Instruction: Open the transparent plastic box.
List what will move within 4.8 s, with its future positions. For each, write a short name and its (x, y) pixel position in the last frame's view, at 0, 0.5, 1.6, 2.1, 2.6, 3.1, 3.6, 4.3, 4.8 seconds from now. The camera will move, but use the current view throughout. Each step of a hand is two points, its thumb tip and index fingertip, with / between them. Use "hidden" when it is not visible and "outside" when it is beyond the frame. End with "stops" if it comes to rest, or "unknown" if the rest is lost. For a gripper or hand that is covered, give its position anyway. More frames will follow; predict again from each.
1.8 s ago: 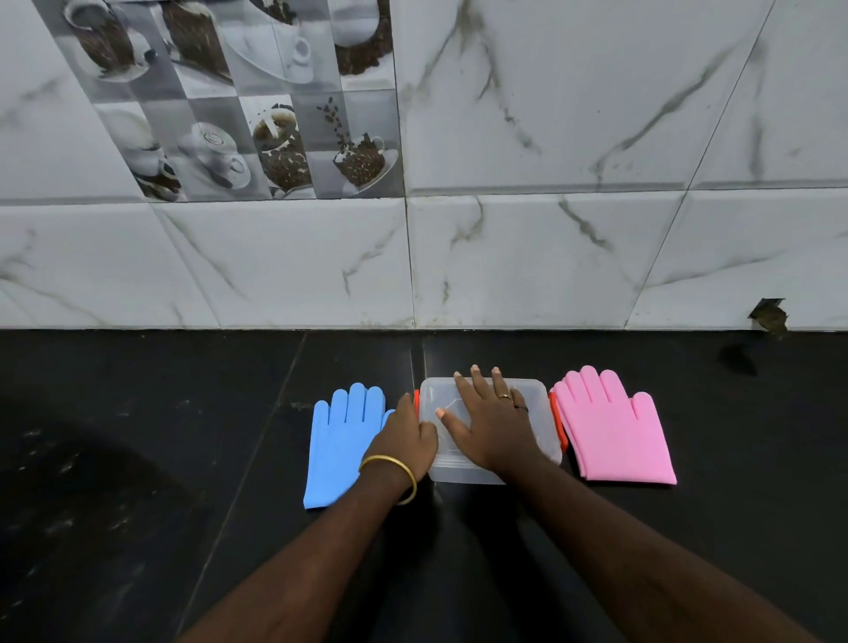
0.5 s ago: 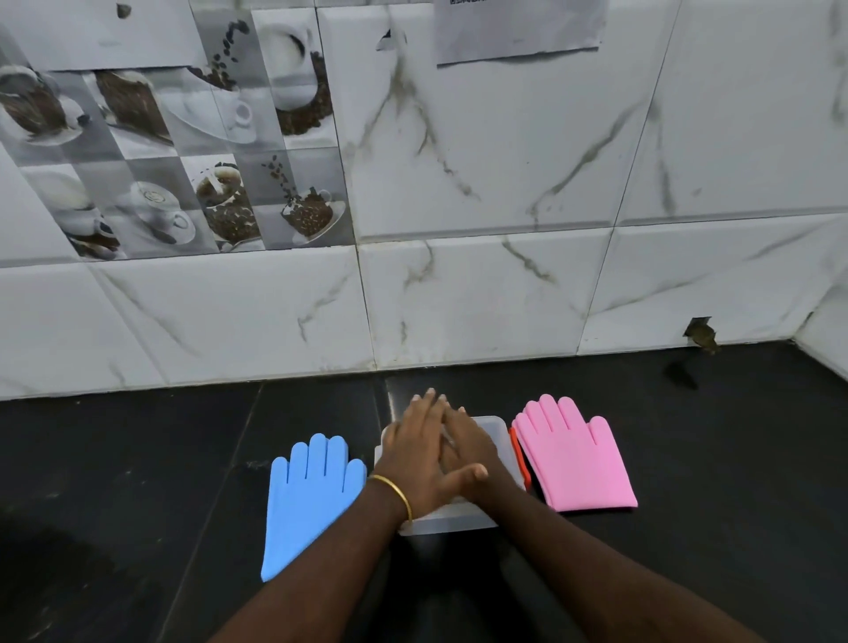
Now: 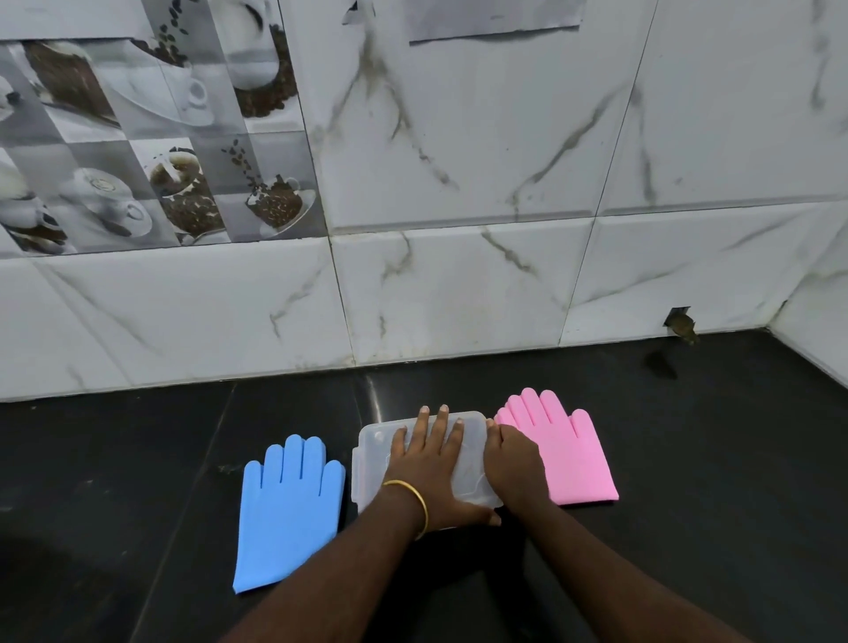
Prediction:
transparent plastic lid: (427, 463) (427, 463) (425, 468) (411, 457) (412, 407) (400, 327) (406, 376) (404, 404) (400, 405)
left hand: (494, 511)/(462, 416) (494, 512)/(459, 415) (368, 475)/(361, 466) (363, 485)/(353, 467) (331, 424)/(329, 453) (346, 375)/(353, 370) (352, 390)/(353, 383) (363, 394)/(359, 421) (360, 398)/(354, 426)
right hand: (491, 430)/(493, 436) (501, 441)/(496, 454) (373, 534)/(348, 457) (366, 513)/(342, 436) (364, 418)/(349, 327) (425, 316)/(447, 260) (448, 368)/(449, 366) (436, 398)/(456, 402) (436, 398)/(461, 398)

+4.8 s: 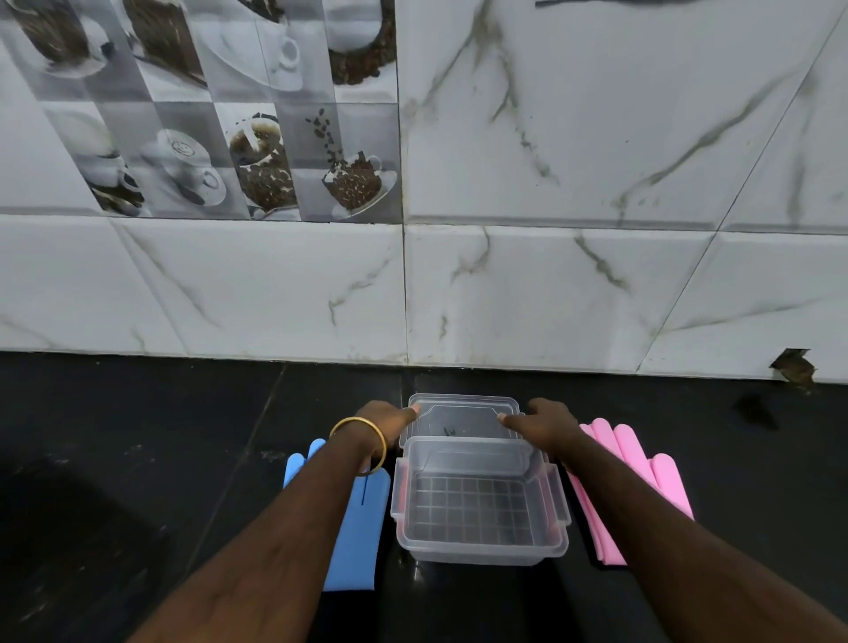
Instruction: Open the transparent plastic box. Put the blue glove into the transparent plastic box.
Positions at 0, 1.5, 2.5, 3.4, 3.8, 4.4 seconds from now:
blue rubber glove: (354, 521) (302, 539) (329, 375) (452, 354) (483, 402) (480, 486)
left hand: (416, 405)/(406, 433) (303, 549)/(270, 536) (348, 373)/(348, 364) (457, 390)/(533, 386) (361, 357)/(439, 346) (407, 412)/(470, 431)
right hand: (498, 415)/(524, 419) (322, 543)/(319, 487) (384, 357)/(359, 384) (477, 343)/(473, 341) (514, 396)/(508, 377) (517, 478)/(541, 438)

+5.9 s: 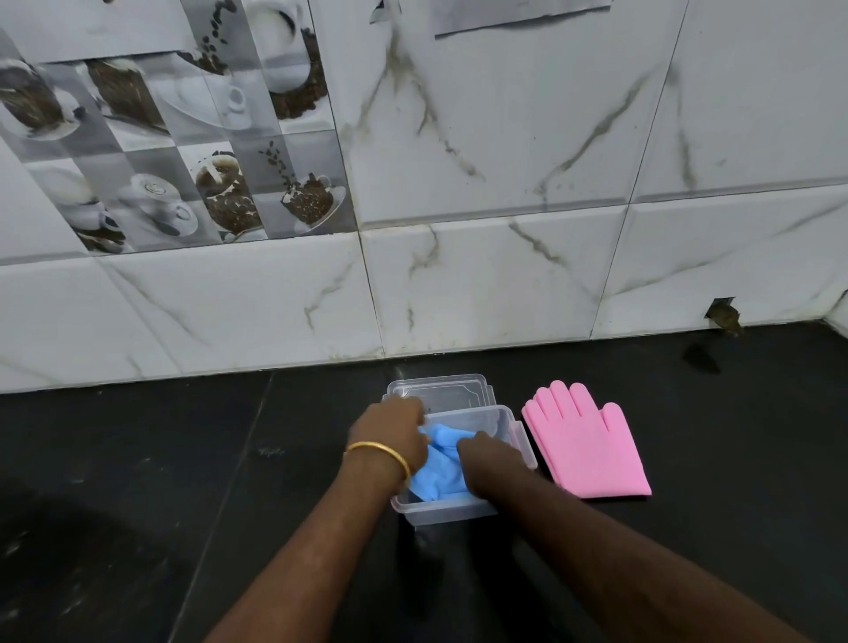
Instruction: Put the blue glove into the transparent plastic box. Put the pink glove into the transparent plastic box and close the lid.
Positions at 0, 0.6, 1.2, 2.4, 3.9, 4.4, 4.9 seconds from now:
blue rubber glove: (441, 464) (449, 460) (447, 453) (466, 493) stops
pink rubber glove: (586, 444) (586, 444) (586, 444) (647, 451) (527, 327) (434, 390) (446, 446)
left hand: (423, 432)/(419, 420) (450, 477)/(445, 448) (463, 491)/(467, 447) (589, 444)/(569, 405) (526, 377)/(562, 383) (332, 371)/(425, 350) (403, 410)/(453, 402)
right hand: (466, 463)/(464, 450) (464, 475)/(461, 437) (456, 476)/(455, 446) (611, 431)/(622, 402) (525, 311)/(526, 307) (483, 383)/(475, 367) (478, 441)/(491, 408)

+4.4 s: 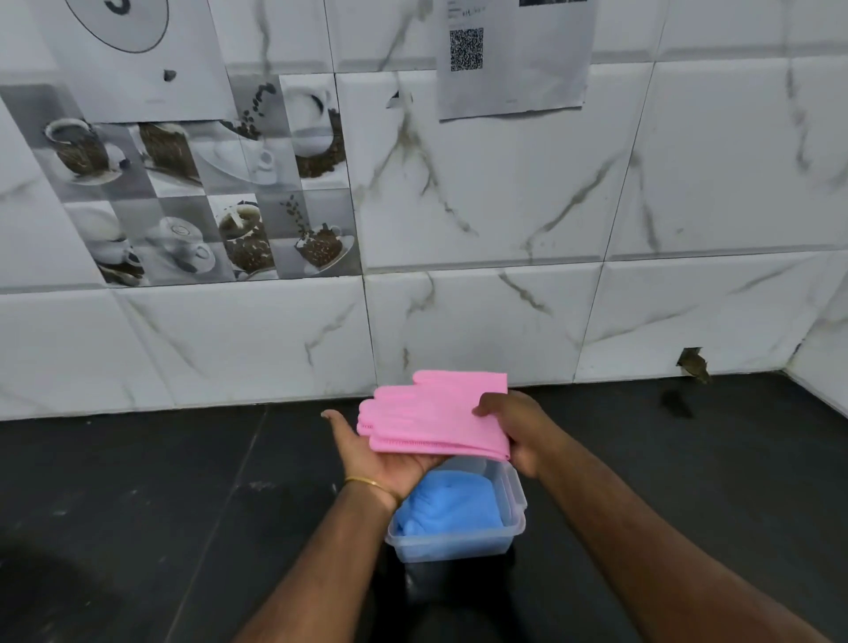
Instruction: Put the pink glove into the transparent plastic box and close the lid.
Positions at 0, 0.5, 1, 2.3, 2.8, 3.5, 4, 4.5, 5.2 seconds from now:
pink rubber glove: (436, 416) (444, 472) (443, 485) (456, 505) stops
left hand: (337, 402)/(423, 386) (401, 441)/(447, 436) (408, 459)/(447, 456) (435, 536)/(445, 484) (445, 503)/(438, 490) (437, 534)/(459, 482) (438, 534)/(463, 488) (420, 430)/(428, 425) (392, 409)/(375, 430)
right hand: (476, 417)/(468, 403) (470, 474)/(482, 444) (476, 495)/(469, 478) (476, 499)/(457, 469) (468, 500)/(455, 477) (464, 504)/(456, 481) (459, 513)/(453, 488) (476, 424)/(476, 424) (467, 423)/(475, 425)

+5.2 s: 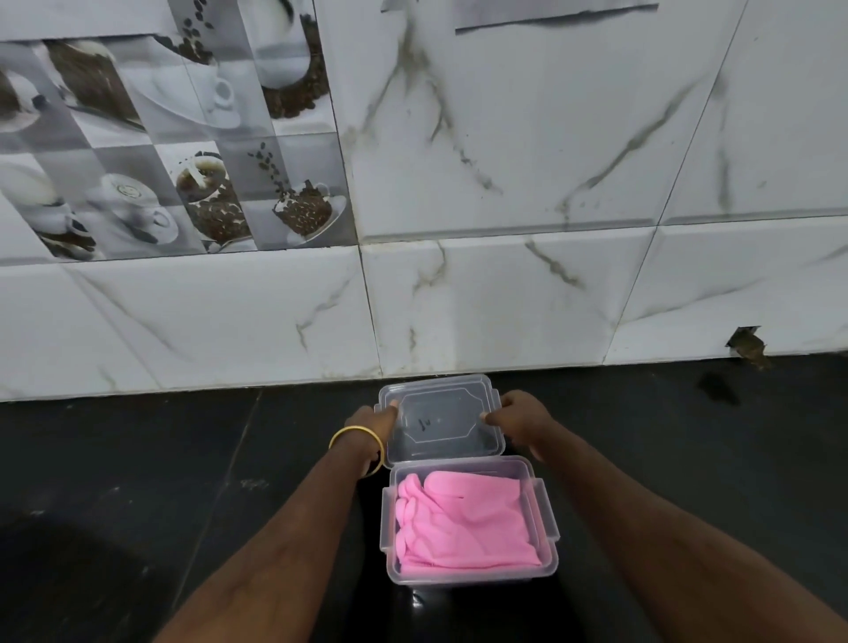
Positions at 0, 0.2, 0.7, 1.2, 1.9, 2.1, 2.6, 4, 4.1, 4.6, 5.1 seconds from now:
transparent plastic lid: (439, 418) (441, 396) (449, 409) (460, 509) (470, 515) (464, 518) (467, 495) (461, 467) stops
left hand: (396, 402)/(377, 421) (380, 364)/(379, 393) (379, 417)/(365, 427) (392, 533)/(370, 524) (424, 507)/(370, 472) (480, 544)/(435, 458) (458, 501)/(435, 446) (411, 461)/(401, 480) (411, 462)/(392, 471) (403, 459)/(388, 451) (398, 457)/(382, 442)
right hand: (483, 419)/(492, 422) (484, 389)/(489, 393) (513, 383)/(532, 383) (524, 493)/(529, 486) (530, 492)/(555, 463) (470, 502)/(482, 439) (464, 487)/(479, 432) (423, 460)/(438, 410) stops

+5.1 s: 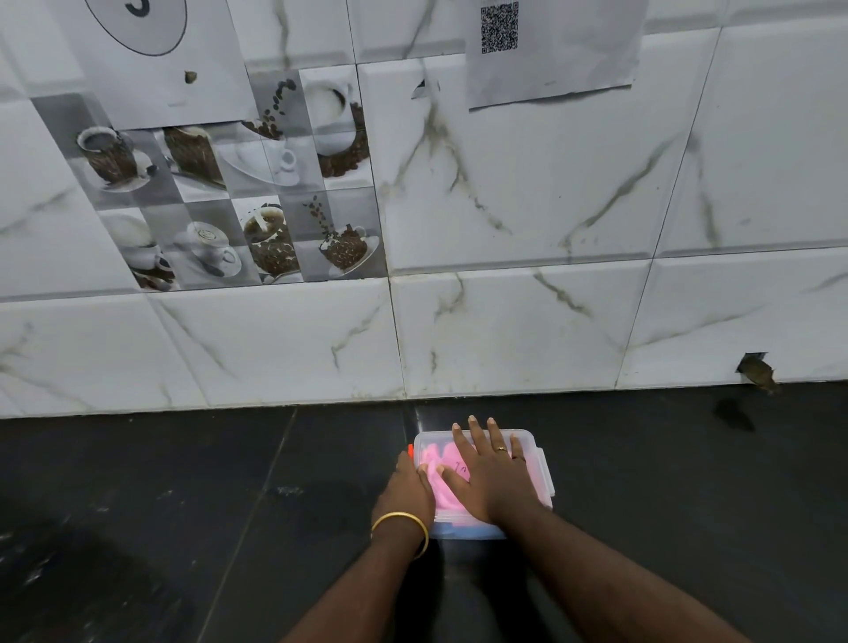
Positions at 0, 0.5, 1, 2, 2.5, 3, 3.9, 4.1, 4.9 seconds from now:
transparent plastic box with red latches: (481, 492) (481, 492) (481, 492) (481, 492) (481, 492) (481, 492) (471, 453) (470, 442) (465, 422)
transparent plastic lid: (481, 475) (480, 474) (481, 474) (479, 473) (477, 473) (478, 476) (472, 431) (470, 418) (466, 393)
left hand: (421, 463)/(406, 451) (514, 502)/(478, 433) (516, 520)/(482, 428) (516, 518)/(482, 429) (515, 516)/(482, 430) (495, 488)/(442, 423) (453, 468)/(425, 417) (452, 449)/(424, 402) (450, 424)/(424, 380)
right hand: (443, 466)/(457, 423) (541, 437)/(555, 427) (534, 460)/(526, 488) (527, 455)/(541, 455) (533, 452)/(533, 458) (529, 460)/(557, 436) (501, 465)/(504, 430) (495, 446)/(500, 416) (492, 421)/(496, 391)

